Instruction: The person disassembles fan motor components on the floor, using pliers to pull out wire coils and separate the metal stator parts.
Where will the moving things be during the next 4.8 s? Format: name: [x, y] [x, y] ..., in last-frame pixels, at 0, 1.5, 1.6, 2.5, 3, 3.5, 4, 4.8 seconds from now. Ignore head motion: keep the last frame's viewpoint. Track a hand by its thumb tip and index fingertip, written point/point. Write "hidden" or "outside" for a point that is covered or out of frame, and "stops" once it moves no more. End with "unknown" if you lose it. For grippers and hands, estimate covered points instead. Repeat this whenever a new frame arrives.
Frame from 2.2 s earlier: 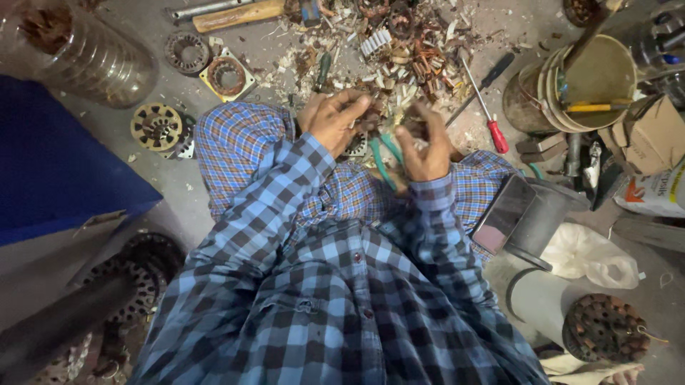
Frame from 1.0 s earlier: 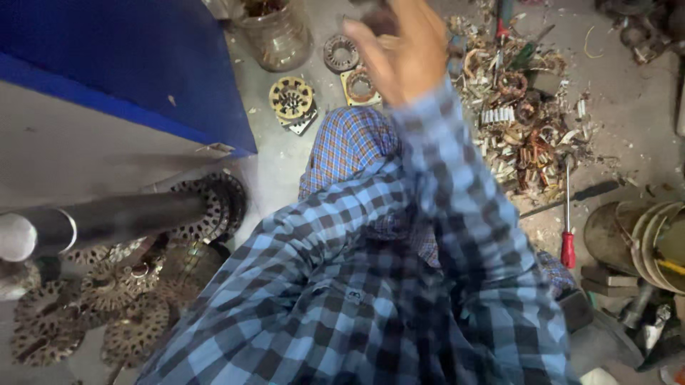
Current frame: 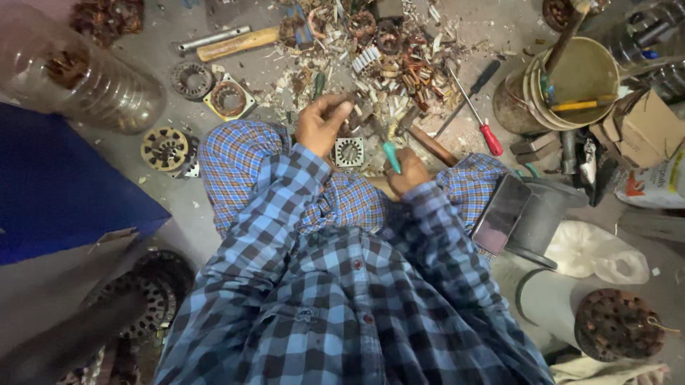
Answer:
teal-handled pliers: [389, 150] [390, 164] [389, 164] [395, 162] [400, 149] [409, 124] [399, 161] [387, 167]
small piece of copper winding: [354, 111] [356, 129] [355, 129] [361, 127] [365, 122] [370, 135] [368, 123] [352, 129]
left hand: [348, 108]/[347, 100] [358, 121]/[360, 116] [358, 120]/[360, 116] [360, 121]/[362, 114] [363, 124]/[365, 117] [365, 127]/[369, 122] [366, 129]/[365, 118] [350, 105]/[355, 115]
right hand: [388, 168]/[390, 160] [388, 184]/[387, 175] [389, 183]/[388, 172] [390, 178]/[393, 179] [391, 160]/[382, 148] [390, 145]/[391, 137] [393, 178]/[396, 163] [381, 185]/[384, 170]

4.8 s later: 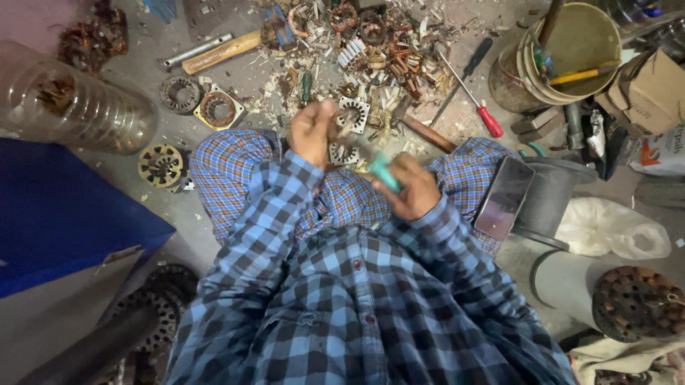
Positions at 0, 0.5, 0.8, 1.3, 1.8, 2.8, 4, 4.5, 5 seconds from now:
teal-handled pliers: [378, 165] [381, 155] [386, 160] [405, 148] [400, 155] [437, 119] [434, 115] [427, 111] [383, 147]
small piece of copper winding: [338, 128] [344, 127] [352, 129] [313, 109] hidden hidden hidden hidden hidden
wire coil with white insulation: [351, 53] [351, 53] [351, 53] [351, 53] [351, 53] hidden [362, 31] [382, 22] [334, 112]
square silver stator core: [352, 114] [352, 114] [352, 114] [352, 114] [352, 114] [353, 108] [321, 98] stops
left hand: [334, 105]/[340, 114] [331, 115]/[342, 108] [342, 121]/[346, 114] [307, 109]/[306, 94] outside [356, 108]/[354, 87] [365, 55]/[352, 21] [376, 27]/[367, 12] [335, 107]/[329, 96]
right hand: [372, 184]/[374, 168] [376, 173]/[380, 164] [381, 177]/[384, 174] [413, 149]/[390, 139] [402, 148]/[391, 146] [436, 120]/[433, 112] [426, 116]/[422, 112] [415, 125]/[410, 113] [380, 165]/[381, 141]

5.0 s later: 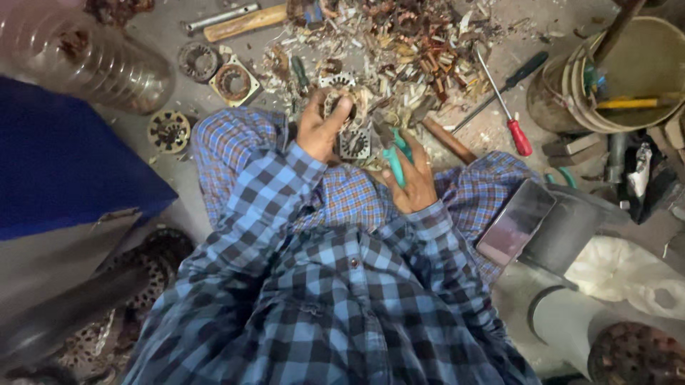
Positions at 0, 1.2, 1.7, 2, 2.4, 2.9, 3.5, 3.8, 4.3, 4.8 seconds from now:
teal-handled pliers: [393, 151] [382, 162] [372, 169] [373, 163] [379, 171] [386, 166] [374, 162] [393, 160] [389, 117] [395, 149]
wire coil with white insulation: [347, 106] [339, 117] [333, 115] [327, 106] [332, 117] [338, 125] [348, 122] [340, 107] [368, 146] [345, 128]
left hand: [348, 100]/[344, 88] [351, 113]/[351, 106] [340, 102]/[343, 101] [325, 91]/[334, 94] [338, 100]/[343, 99] [351, 110]/[352, 112] [331, 102]/[330, 86] [336, 110]/[326, 80] [350, 117]/[371, 109] [344, 114]/[355, 91]
right hand: [385, 169]/[392, 144] [374, 180]/[385, 161] [362, 182]/[364, 189] [364, 189]/[358, 174] [374, 195]/[366, 176] [377, 185]/[376, 182] [363, 183]/[369, 179] [382, 180]/[383, 165] [383, 142]/[396, 124] [393, 177]/[392, 151]

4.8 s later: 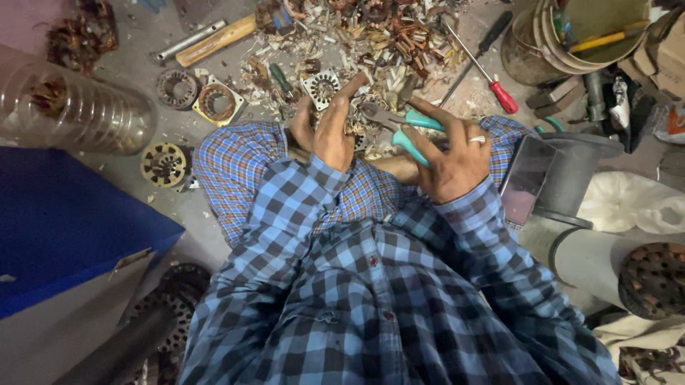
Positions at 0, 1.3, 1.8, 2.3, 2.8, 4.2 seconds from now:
teal-handled pliers: [407, 126] [430, 136] [419, 138] [413, 146] [411, 146] [407, 158]
wire coil with white insulation: [351, 120] [359, 113] [361, 111] [358, 114] [363, 125] [357, 142]
left hand: [347, 107]/[351, 83] [368, 125]/[360, 89] [378, 129]/[364, 90] [376, 127]/[359, 94] [368, 114]/[368, 101] [354, 117]/[362, 118]
right hand: [411, 154]/[405, 129] [424, 163]/[419, 143] [429, 169]/[423, 135] [422, 178]/[418, 143] [429, 170]/[416, 144] [400, 184]/[419, 163]

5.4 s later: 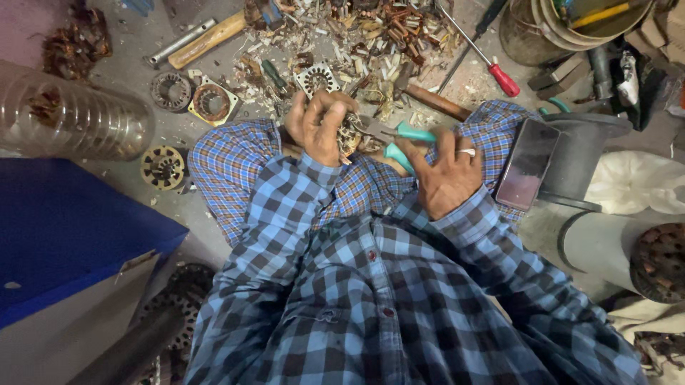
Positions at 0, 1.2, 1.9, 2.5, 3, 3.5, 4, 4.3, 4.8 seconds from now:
teal-handled pliers: [398, 140] [396, 147] [382, 164] [387, 156] [387, 151] [383, 158] [381, 163] [372, 170] [391, 150]
left hand: [339, 107]/[343, 112] [334, 107]/[341, 116] [325, 105]/[341, 110] [332, 98]/[341, 106] [327, 98]/[338, 109] [325, 99]/[340, 109] [327, 99]/[338, 108] [320, 100]/[338, 109] [329, 101]/[342, 111]
right hand: [422, 168]/[400, 138] [412, 178]/[398, 144] [383, 198]/[386, 197] [389, 182]/[388, 155] [395, 190]/[386, 152] [395, 192]/[386, 156] [371, 185]/[381, 163] [370, 193]/[372, 176] [394, 178]/[392, 150]

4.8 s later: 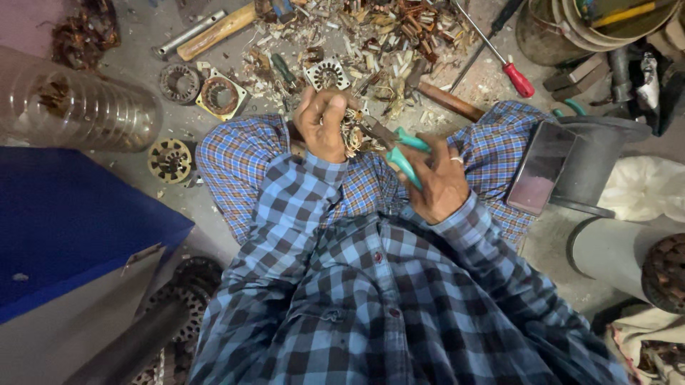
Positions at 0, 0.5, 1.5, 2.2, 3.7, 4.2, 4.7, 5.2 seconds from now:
teal-handled pliers: [399, 148] [384, 158] [391, 159] [408, 172] [411, 152] [404, 154] [418, 152] [431, 151]
wire coil with white insulation: [352, 130] [343, 129] [347, 127] [350, 132] [354, 138] [356, 137] [364, 141] [366, 153]
left hand: [337, 97]/[350, 107] [326, 99]/[347, 111] [336, 96]/[343, 102] [370, 119]/[361, 124] [327, 111]/[359, 118] [335, 108]/[361, 114] [347, 110]/[364, 123] [364, 114]/[375, 135]
right hand: [401, 177]/[400, 148] [387, 191]/[386, 159] [390, 183]/[383, 160] [411, 192]/[398, 192] [427, 188]/[412, 153] [416, 188]/[409, 153] [438, 175]/[423, 147] [456, 173]/[431, 147]

